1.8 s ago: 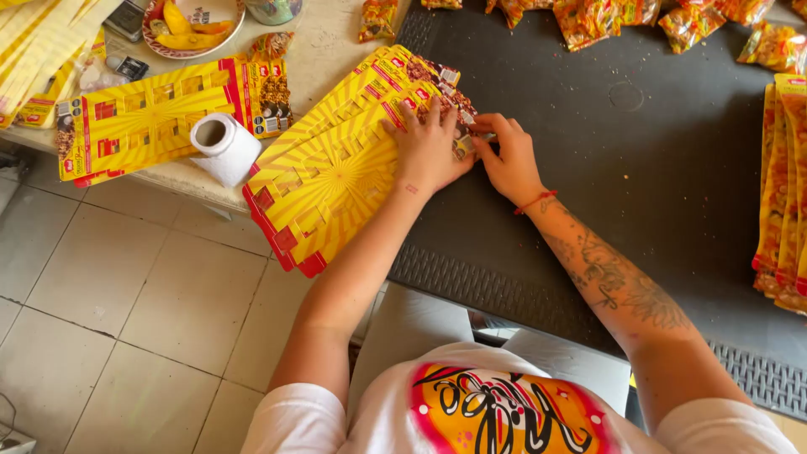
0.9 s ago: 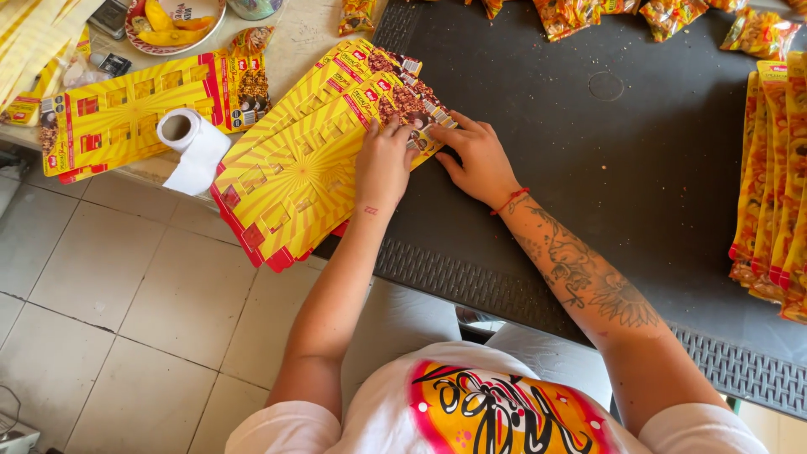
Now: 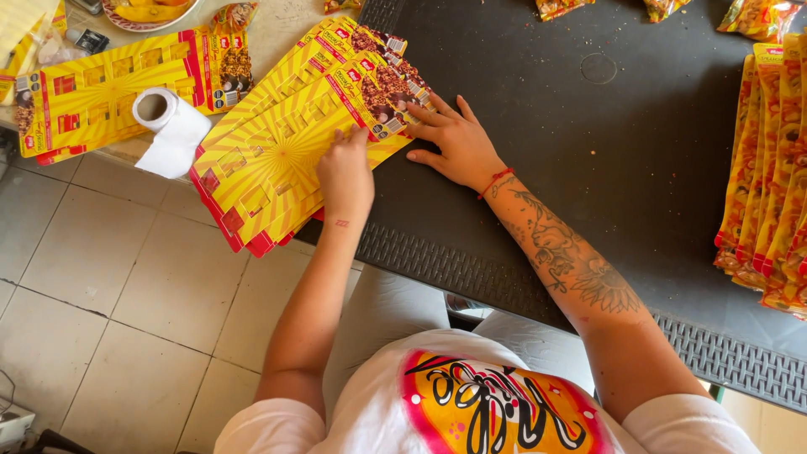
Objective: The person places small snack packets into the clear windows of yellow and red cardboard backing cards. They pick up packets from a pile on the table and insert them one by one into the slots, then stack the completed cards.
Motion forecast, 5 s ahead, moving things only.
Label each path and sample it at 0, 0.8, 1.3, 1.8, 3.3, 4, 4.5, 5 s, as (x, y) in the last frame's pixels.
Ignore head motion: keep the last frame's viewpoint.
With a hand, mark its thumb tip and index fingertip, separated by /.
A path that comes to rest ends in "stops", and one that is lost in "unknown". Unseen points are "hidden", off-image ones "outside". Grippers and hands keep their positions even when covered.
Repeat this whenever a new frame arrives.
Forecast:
yellow and red backing card: (303, 154) (289, 132) (234, 156) (100, 221) hidden hidden hidden hidden
yellow and red backing card: hidden (325, 171) (325, 171) (325, 171) (238, 215) (370, 153) (508, 127) (677, 95)
left hand: (354, 147)/(362, 135) (277, 146)/(295, 175) (193, 196)/(225, 219) outside (281, 251)/(280, 256) (339, 223)/(317, 190) (287, 226)/(280, 188) (419, 180)/(450, 135)
right hand: (406, 158)/(404, 130) (403, 160)/(396, 131) (406, 156)/(404, 133) (402, 157)/(406, 127) (303, 228)/(324, 207) (420, 135)/(422, 148) unknown

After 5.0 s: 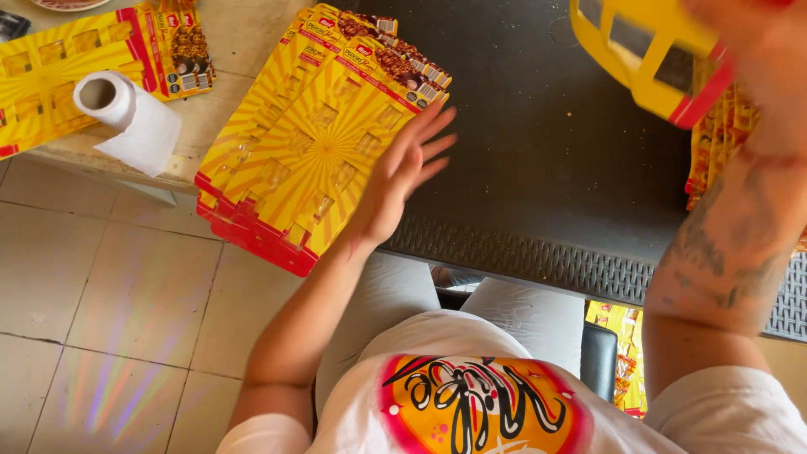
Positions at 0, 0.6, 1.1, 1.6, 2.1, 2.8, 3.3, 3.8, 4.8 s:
yellow and red backing card: (649, 50) (512, 112) (541, 122) (513, 111) (517, 128) (513, 128) (519, 130) (541, 103) (538, 59)
left hand: (416, 151)/(437, 104) (420, 45)/(524, 28) (497, 80)/(516, 48) (532, 96)/(535, 38) (551, 106)/(545, 46) (524, 191)/(532, 87) (529, 191)/(536, 89) (502, 83)/(494, 49) (499, 56)/(509, 66)
right hand: outside (514, 223)/(528, 164) (596, 100)/(592, 106) (550, 106)/(582, 55) (518, 293)/(561, 214) (528, 219)/(559, 177) (556, 111)/(555, 106) (613, 75)/(634, 75) (585, 85)/(561, 99)

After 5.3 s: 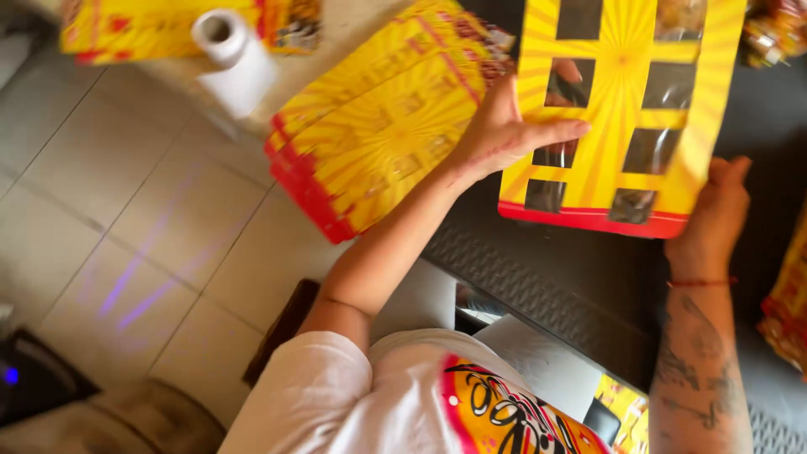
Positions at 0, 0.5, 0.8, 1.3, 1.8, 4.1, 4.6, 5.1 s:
yellow and red backing card: (618, 82) (17, 24) (86, 4) (169, 5) stops
yellow and red backing card: (385, 145) (385, 145) (385, 145) (385, 145) (399, 142) hidden (675, 185) (634, 207)
left hand: (589, 130)/(575, 86) outside/(9, 8) outside/(137, 25) (166, 28)/(171, 39) (539, 146)/(512, 74) unknown
right hand: (744, 164)/(699, 164) (671, 162)/(643, 175) (639, 168)/(632, 171) (589, 159)/(592, 154) (539, 102)/(537, 100) (500, 133)/(535, 66) (703, 198)/(736, 171) (694, 201)/(688, 193)

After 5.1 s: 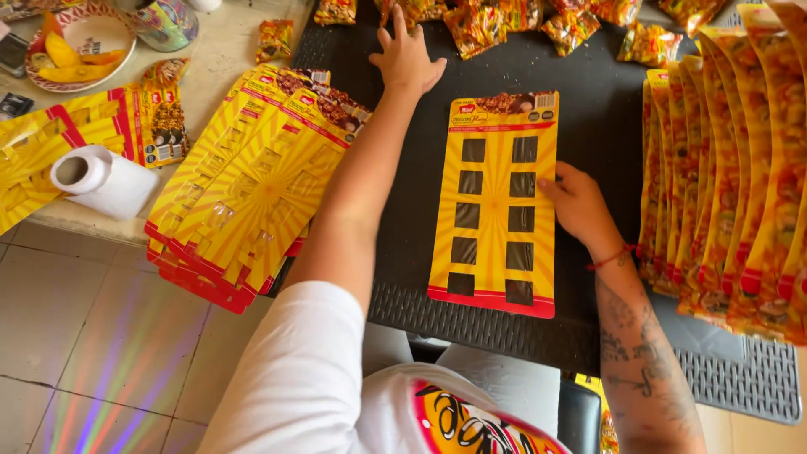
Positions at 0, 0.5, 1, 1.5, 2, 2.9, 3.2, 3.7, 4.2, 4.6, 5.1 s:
yellow and red backing card: (497, 202) (481, 181) (472, 183) (477, 182) (471, 178) (454, 182) stops
small orange snack packet: (410, 10) (437, 64) (487, 203) (495, 197) (500, 190) (500, 194) (492, 204) (473, 191) (442, 260) (420, 284) (429, 261)
left hand: (441, 60)/(416, 30) (435, 69)/(438, 65) (472, 187)/(485, 171) (480, 231)/(483, 182) (486, 203)/(484, 173) (495, 227)/(494, 182) (484, 195)/(479, 189) (456, 161)/(450, 173) (471, 230)/(462, 233) (430, 267)/(421, 265) (433, 238)/(425, 230)
right hand: (540, 181)/(534, 175) (524, 184)/(539, 157) (498, 201)/(517, 192) (498, 195)/(525, 193) (500, 192)/(528, 191) (499, 197)/(520, 186) (490, 209)/(500, 198) (498, 201)/(497, 202) (481, 241)/(475, 223) (453, 261)/(456, 264) (460, 241)/(462, 235)

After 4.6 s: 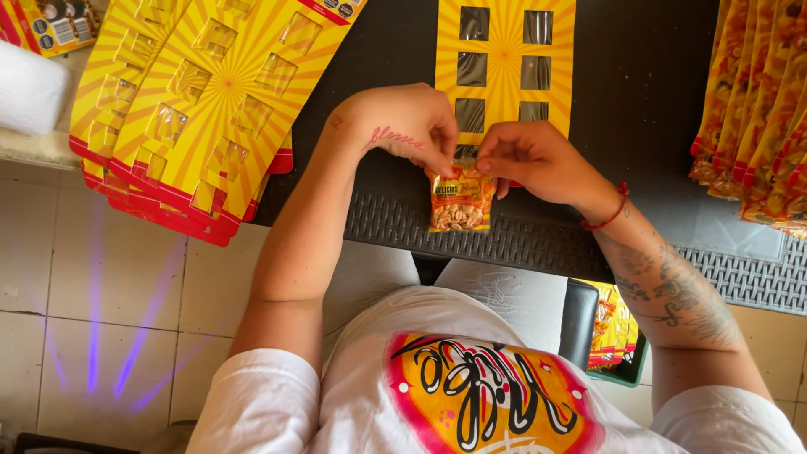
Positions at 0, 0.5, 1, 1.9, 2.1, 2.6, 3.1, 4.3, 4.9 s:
small orange snack packet: (460, 199) (463, 168) (448, 181) (459, 183) stops
small orange snack packet: outside outside outside outside (468, 13) outside outside (461, 166) (457, 131)
left hand: (451, 173)/(440, 170) (451, 136)/(439, 125) outside outside outside outside outside (456, 139)/(464, 108) (438, 31)/(443, 28)
right hand: (480, 164)/(481, 167) (485, 138)/(488, 130) (447, 172)/(444, 143) outside outside outside outside (493, 142)/(494, 135) (450, 123)/(457, 97)

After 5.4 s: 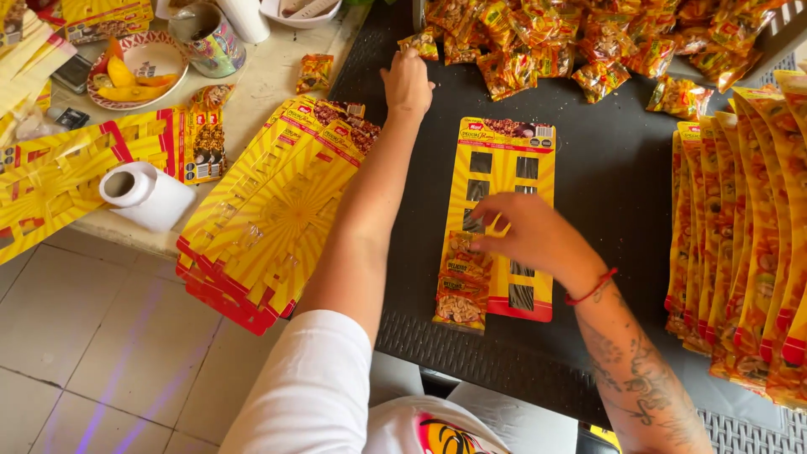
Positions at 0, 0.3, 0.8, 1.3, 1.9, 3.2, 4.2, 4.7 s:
yellow and red backing card: (502, 214) (502, 214) (502, 214) (502, 214) (502, 214) (484, 207) (496, 208) (496, 208)
small orange snack packet: (419, 45) (476, 151) (485, 182) (478, 206) (479, 224) (464, 236) (467, 227) (467, 227)
small orange snack packet: (600, 79) (600, 79) hidden hidden hidden (632, 100) (485, 174) (493, 196)
left hand: (427, 84)/(417, 68) (450, 127)/(469, 109) (475, 153)/(454, 117) (498, 181)/(480, 149) (475, 194)/(462, 183) (498, 183)/(488, 182) (492, 177)/(465, 175) (484, 177)/(486, 166)
right hand: (472, 247)/(475, 224) (488, 191)/(524, 138) (479, 212)/(481, 176) (488, 219)/(498, 182) (495, 200)/(501, 195) (654, 107)/(680, 101) (484, 192)/(501, 157) (480, 165)/(500, 168)

